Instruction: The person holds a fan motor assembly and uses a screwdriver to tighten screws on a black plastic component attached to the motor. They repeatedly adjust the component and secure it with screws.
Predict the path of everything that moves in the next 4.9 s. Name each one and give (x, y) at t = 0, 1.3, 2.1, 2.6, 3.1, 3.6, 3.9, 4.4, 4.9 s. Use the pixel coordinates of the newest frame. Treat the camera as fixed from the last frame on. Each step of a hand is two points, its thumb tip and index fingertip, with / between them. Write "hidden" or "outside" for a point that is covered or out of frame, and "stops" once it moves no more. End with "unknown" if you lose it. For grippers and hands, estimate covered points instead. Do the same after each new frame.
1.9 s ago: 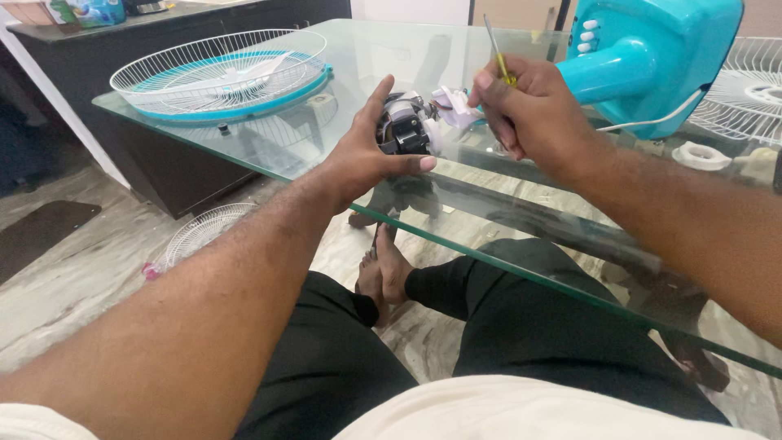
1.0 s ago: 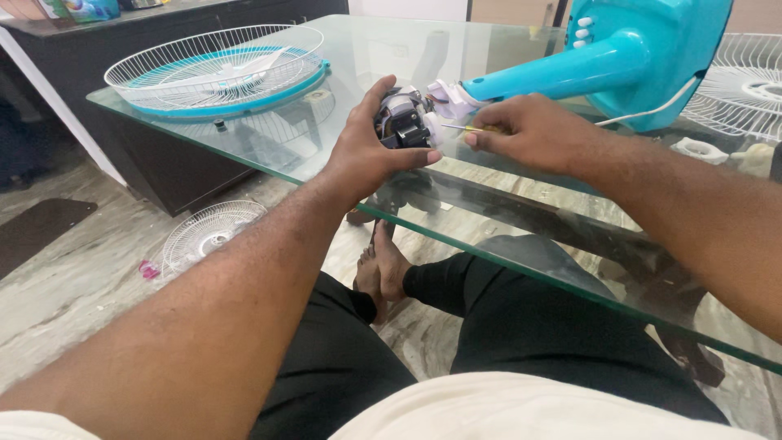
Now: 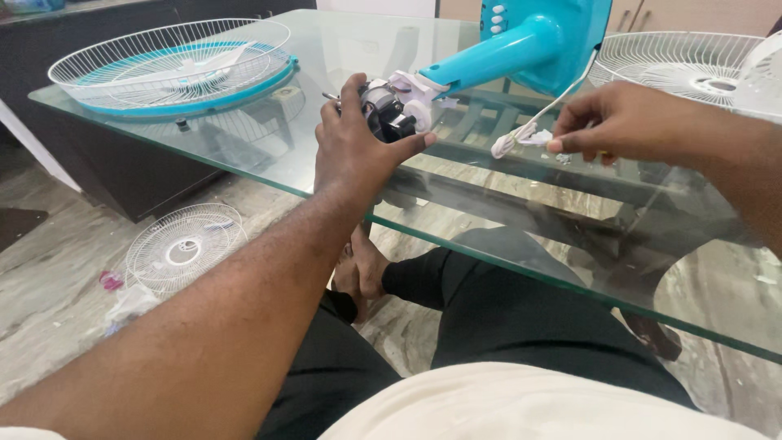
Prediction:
yellow screwdriver: (604, 156) (551, 151) (582, 167) stops
black gearbox cover with white knob and gear: hidden (739, 148) (739, 148) (739, 148) (739, 148) (739, 161) (730, 162) (639, 96) (528, 139)
left hand: (433, 146)/(360, 76) (431, 145)/(361, 75) (434, 146)/(360, 70) (364, 98)/(320, 88) (370, 107)/(339, 98) (370, 108)/(341, 100) (372, 106)/(343, 99) (367, 106)/(343, 99) (364, 105)/(341, 97)
right hand: (546, 147)/(562, 146) (540, 167)/(544, 152) (565, 146)/(576, 134) (585, 137)/(596, 128) unknown

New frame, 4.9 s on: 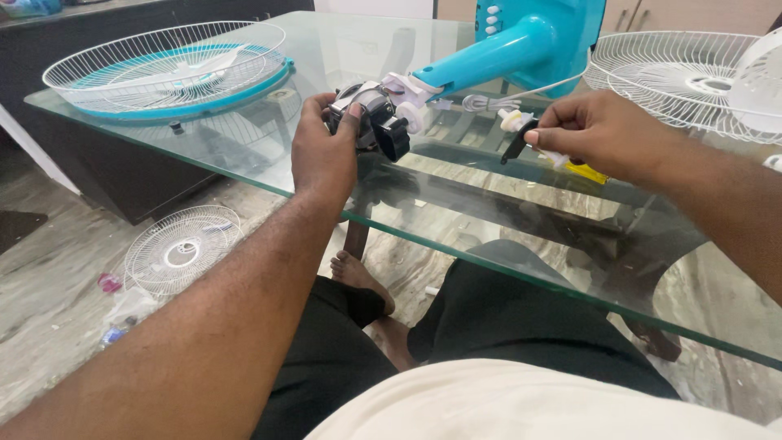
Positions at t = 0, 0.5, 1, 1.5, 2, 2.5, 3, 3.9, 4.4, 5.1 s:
teal table fan body with exposed motor: (474, 64) (463, 59) (462, 60) (446, 59) (404, 53) (406, 57) (413, 62) (414, 57) (416, 57) (410, 55)
black gearbox cover with white knob and gear: (519, 137) (495, 151) (491, 156) (494, 158) (492, 161) (488, 162) (489, 159) (493, 140) (494, 145) (490, 153)
left hand: (357, 106)/(334, 98) (342, 101)/(319, 97) (361, 164)/(392, 80) (387, 165)/(396, 91) (441, 168)/(406, 92) (418, 176)/(420, 92) (449, 170)/(433, 91) (463, 165)/(434, 85) (463, 179)/(445, 90) (453, 173)/(435, 95)
right hand: (529, 140)/(543, 153) (496, 165)/(508, 168) (499, 167)/(511, 170) (505, 169)/(517, 177) (497, 172)/(512, 178) (498, 168)/(512, 178) (501, 145)/(512, 171) (513, 136)/(500, 157) (510, 140)/(501, 148) (504, 142)/(495, 155)

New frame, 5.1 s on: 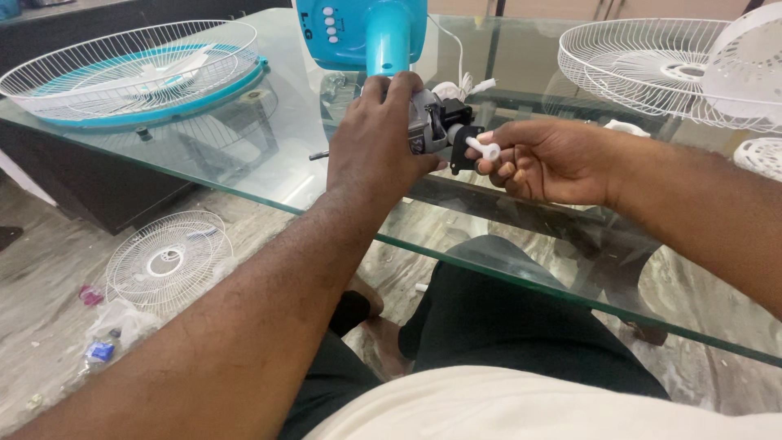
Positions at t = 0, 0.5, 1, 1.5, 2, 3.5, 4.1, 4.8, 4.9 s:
black gearbox cover with white knob and gear: (468, 144) (472, 137) (471, 139) (464, 145) (464, 142) (460, 132) stops
left hand: (437, 167)/(415, 88) (446, 172)/(414, 84) (468, 140)/(410, 90) (472, 127)/(408, 90) (450, 143)/(412, 86) (439, 157)/(411, 80) (440, 151)/(414, 70) stops
right hand: (486, 134)/(478, 148) (496, 142)/(486, 153) (493, 148)/(483, 157) (482, 148)/(469, 162) (486, 146)/(473, 157) (467, 172)/(479, 153) (471, 167)/(473, 156) stops

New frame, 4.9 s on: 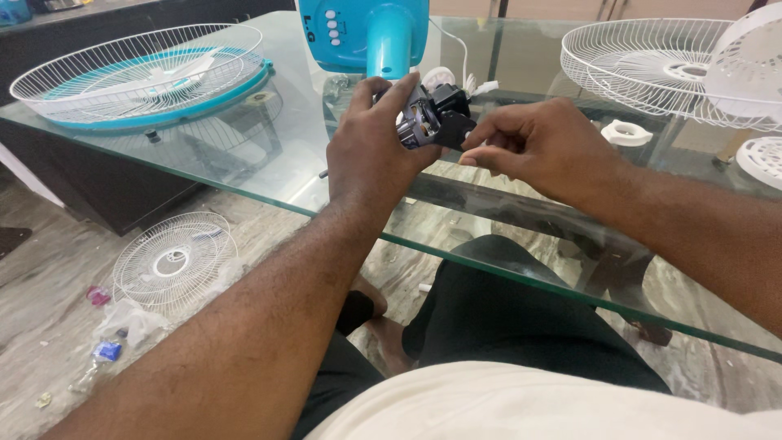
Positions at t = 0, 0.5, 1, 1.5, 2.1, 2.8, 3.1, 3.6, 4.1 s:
left hand: (436, 153)/(411, 74) (437, 153)/(410, 75) (438, 151)/(408, 75) (437, 152)/(409, 78) (436, 152)/(412, 78) (435, 151)/(412, 78) (436, 151)/(408, 77) (454, 136)/(412, 81) (446, 126)/(416, 94)
right hand: (469, 167)/(473, 157) (470, 170)/(474, 156) (470, 167)/(478, 149) (471, 170)/(478, 151) (467, 156)/(472, 142) (471, 142)/(476, 126) (468, 143)/(474, 118) (462, 149)/(462, 148) (454, 173)/(460, 158)

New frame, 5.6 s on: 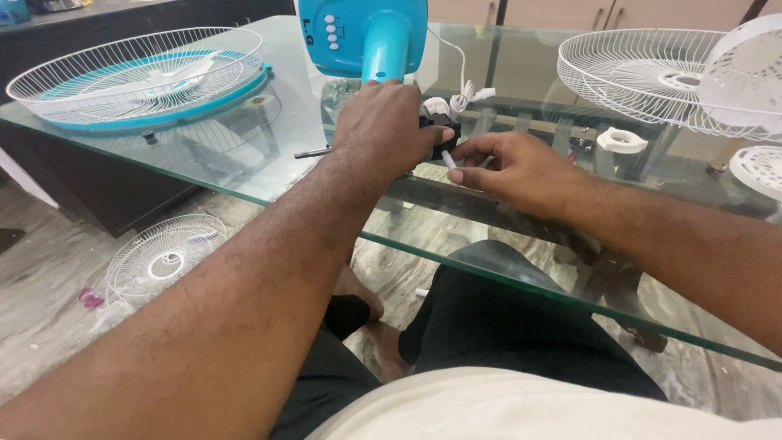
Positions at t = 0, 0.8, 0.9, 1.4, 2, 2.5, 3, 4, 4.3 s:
black gearbox cover with white knob and gear: (445, 145) (439, 132) stops
left hand: (450, 138)/(409, 125) (436, 118)/(399, 100) (436, 116)/(401, 98) (436, 118)/(407, 83) (433, 115)/(408, 78) (428, 117)/(405, 82) (440, 127)/(402, 101) (442, 120)/(400, 101) (442, 120)/(401, 102)
right hand: (451, 178)/(458, 162) (452, 156)/(441, 126) (439, 145)/(433, 136) (442, 141)/(436, 136) (443, 140)/(432, 138) (448, 139)/(432, 140) (444, 131)/(432, 146) (512, 92)/(512, 92) (604, 121)/(601, 107)

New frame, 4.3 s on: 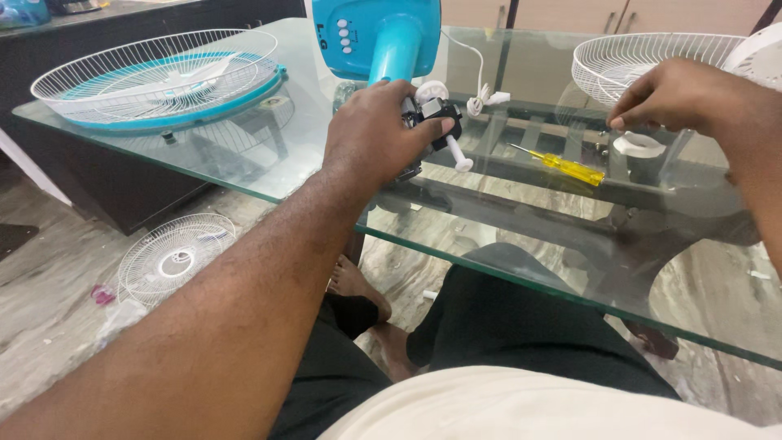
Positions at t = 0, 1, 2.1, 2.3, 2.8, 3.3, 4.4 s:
left hand: (453, 126)/(411, 108) (450, 126)/(410, 108) (456, 132)/(412, 119) stops
right hand: (615, 128)/(613, 114) (554, 142)/(551, 135) (467, 127)/(472, 117) (465, 130)/(470, 119) (466, 137)/(471, 124) (465, 131)/(474, 123) (465, 132)/(467, 124)

